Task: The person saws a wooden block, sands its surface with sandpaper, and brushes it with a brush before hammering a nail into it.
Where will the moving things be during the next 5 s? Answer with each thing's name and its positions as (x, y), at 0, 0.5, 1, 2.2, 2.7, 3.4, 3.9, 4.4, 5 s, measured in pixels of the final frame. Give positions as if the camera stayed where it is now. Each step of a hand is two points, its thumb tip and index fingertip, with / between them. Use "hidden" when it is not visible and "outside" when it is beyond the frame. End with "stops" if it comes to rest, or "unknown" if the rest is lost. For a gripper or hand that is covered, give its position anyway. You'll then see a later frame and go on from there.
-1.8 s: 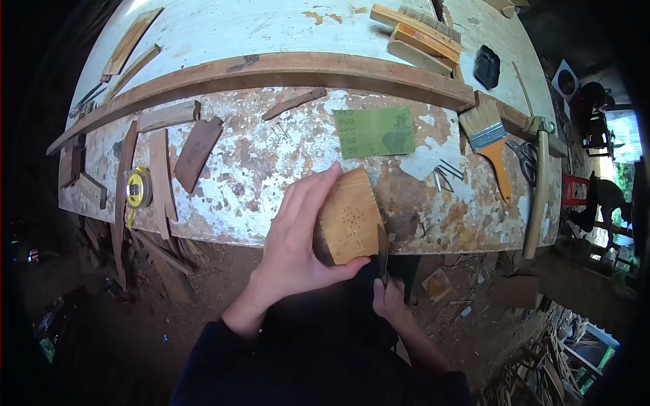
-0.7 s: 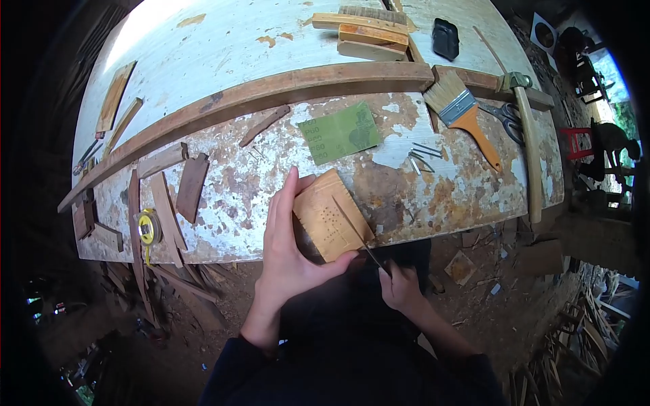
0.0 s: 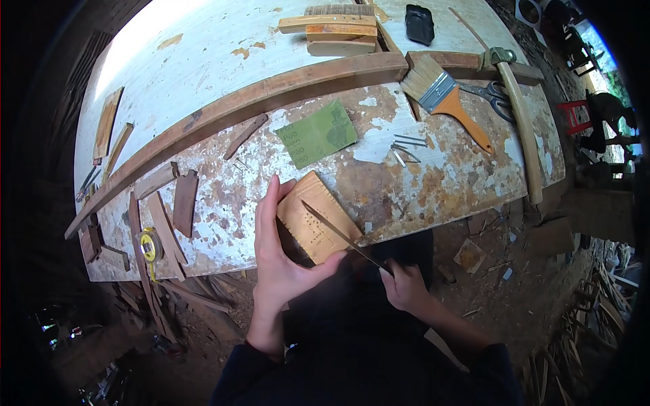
small hand saw with black handle: (355, 247) (359, 252) (344, 246) (378, 255) (376, 242) (364, 242) (447, 220) (448, 211) (413, 207)
left hand: (341, 249)/(272, 173) (338, 246)/(264, 173) (341, 252)/(272, 177) (338, 255)/(278, 177) (339, 254)/(278, 175) (338, 255)/(286, 181) (345, 259)/(345, 232) (353, 253)/(354, 242) (351, 260)/(287, 195)
right hand: (378, 271)/(380, 259) (375, 269)/(377, 259) (373, 275)/(374, 262) (376, 269)/(378, 261) (376, 265)/(379, 259) (396, 268)/(394, 259) (423, 266)/(411, 270) (425, 261)/(414, 262) (408, 260)/(396, 262)

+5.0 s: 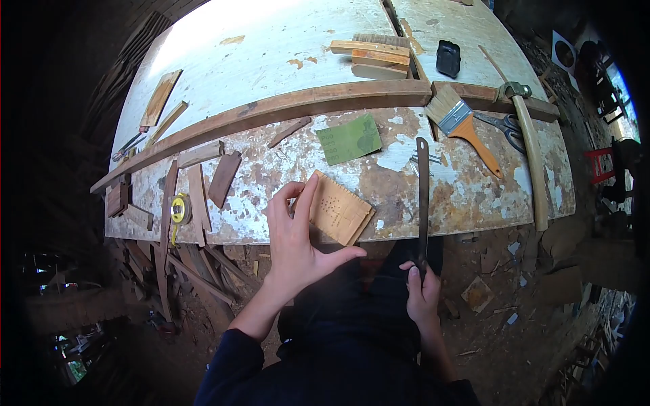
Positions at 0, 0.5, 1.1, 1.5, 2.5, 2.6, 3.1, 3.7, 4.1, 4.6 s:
light brown wooden block: (337, 210) (341, 203) (354, 199) (351, 201) (351, 201) (350, 201) (347, 200) (350, 198) stops
small hand saw with black handle: (424, 218) (420, 212) (397, 222) (379, 230) (388, 244) (395, 257) (395, 249) (395, 262) (385, 245) (394, 264)
left hand: (360, 248)/(317, 178) (341, 232)/(316, 168) (355, 240)/(316, 171) (351, 244)/(303, 170) (345, 242)/(300, 173) (347, 241)/(301, 173) (344, 239)/(298, 169) (345, 239)/(305, 171) (347, 240)/(303, 171) (349, 243)/(306, 175)
right hand: (413, 266)/(402, 267) (409, 266)/(399, 264) (395, 270)/(388, 270) (381, 273)/(381, 272) (389, 275)/(390, 271) (389, 275)/(391, 272) (392, 277)/(393, 273) (389, 275)/(390, 271) (387, 272)/(390, 267) (389, 278)/(391, 271)

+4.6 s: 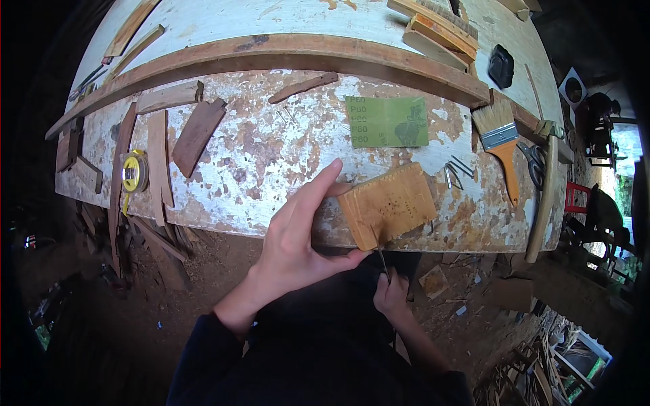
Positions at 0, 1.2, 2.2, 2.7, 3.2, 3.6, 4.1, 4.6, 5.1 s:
small hand saw with black handle: (383, 260) (370, 241) (381, 257) (379, 261) (383, 258) (379, 238) (384, 260) (445, 248) (445, 239)
left hand: (363, 253)/(333, 162) (357, 247)/(331, 156) (358, 243)/(333, 156) (364, 247)/(330, 155) (364, 247)/(330, 151) (366, 248)/(332, 154) (365, 248)/(331, 155) (364, 250)/(344, 165) (356, 258)/(389, 178)
right hand: (375, 274)/(378, 266) (378, 276)/(382, 269) (383, 281)/(385, 276) (380, 281)/(382, 275) (381, 278)/(383, 275) (379, 278)/(381, 275) (381, 283)/(382, 280) (411, 275)/(403, 275) (410, 272)/(402, 272)

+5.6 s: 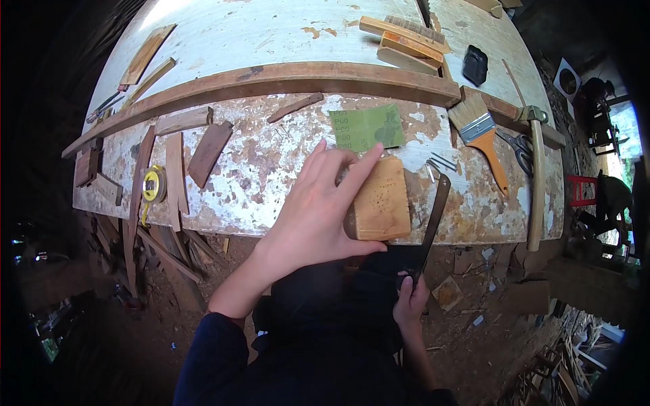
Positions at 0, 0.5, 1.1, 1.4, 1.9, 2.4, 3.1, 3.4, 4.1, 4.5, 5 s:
light brown wooden block: (381, 200) (347, 189) (349, 184) (349, 184) (349, 184) (348, 184) (357, 168) (359, 165) (346, 182) (362, 169) (361, 167)
small hand saw with black handle: (430, 235) (464, 213) (473, 132) stops
green sandpaper sheet: (368, 128) (368, 128) (364, 123) (377, 114) (380, 239) (411, 222) (330, 226) (335, 202) (357, 175) (335, 193) (335, 192)
left hand: (375, 243)/(379, 144) (347, 242)/(314, 159) (331, 113)/(319, 104) (349, 103)/(335, 107) (354, 224)/(353, 199) (339, 213)/(353, 139) (348, 218)/(279, 134) (348, 215)/(277, 136) (349, 209)/(265, 138) (350, 215)/(263, 144) (351, 212)/(258, 149)
right hand: (405, 277)/(399, 276) (458, 253)/(464, 238) (477, 184)/(500, 165) (475, 190)/(499, 170) (389, 253)/(401, 250) (388, 237)/(409, 234) (341, 238)/(330, 196) (351, 219)/(344, 175) (351, 202)/(349, 157) (344, 222)/(330, 178) (335, 228)/(322, 187)

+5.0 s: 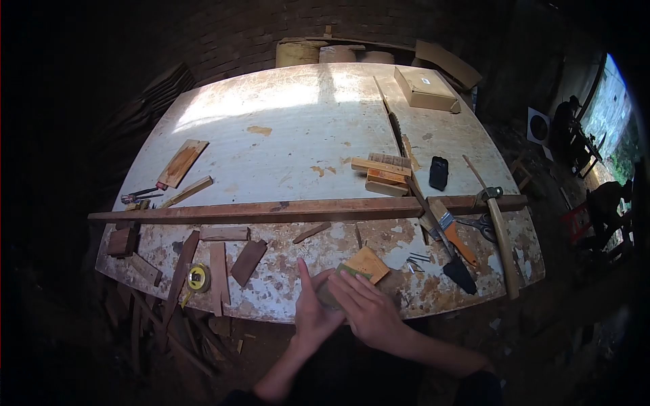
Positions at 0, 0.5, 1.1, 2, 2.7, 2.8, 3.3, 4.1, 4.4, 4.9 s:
green sandpaper sheet: (343, 287) (347, 289) (377, 261) (360, 269) (342, 288) (375, 257) (382, 260) (356, 263) (347, 273) (356, 276)
right hand: (345, 311)/(335, 284) (350, 311)/(341, 286) (366, 296)/(361, 267) (359, 295)/(352, 266) (349, 304)/(342, 282) (362, 290)/(358, 269) (378, 278)/(374, 259) (356, 287)/(350, 263) (355, 286)/(348, 266) (356, 295)/(350, 276)

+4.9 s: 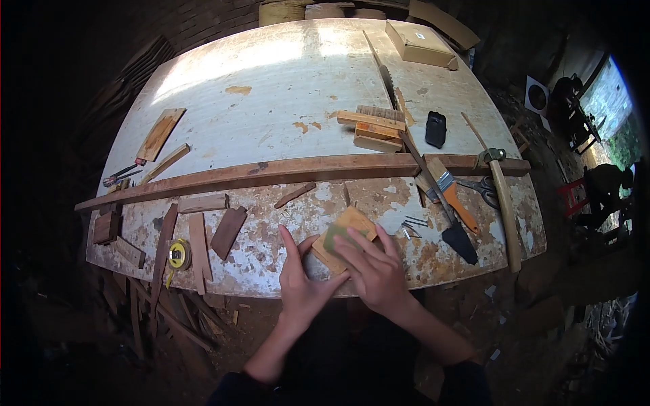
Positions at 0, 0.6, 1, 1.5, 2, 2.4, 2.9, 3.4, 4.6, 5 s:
green sandpaper sheet: (344, 244) (349, 256) (371, 222) (341, 230) (337, 261) (362, 246) (344, 262) (334, 240) (356, 206) (351, 239)
right hand: (345, 265)/(338, 245) (350, 276)/(342, 258) (369, 246)/(365, 224) (342, 257)/(335, 237) (357, 263)/(349, 242) (366, 265)/(358, 245) (348, 283)/(340, 264) (340, 263)/(329, 246) (357, 229)/(353, 210) (356, 265)/(348, 245)

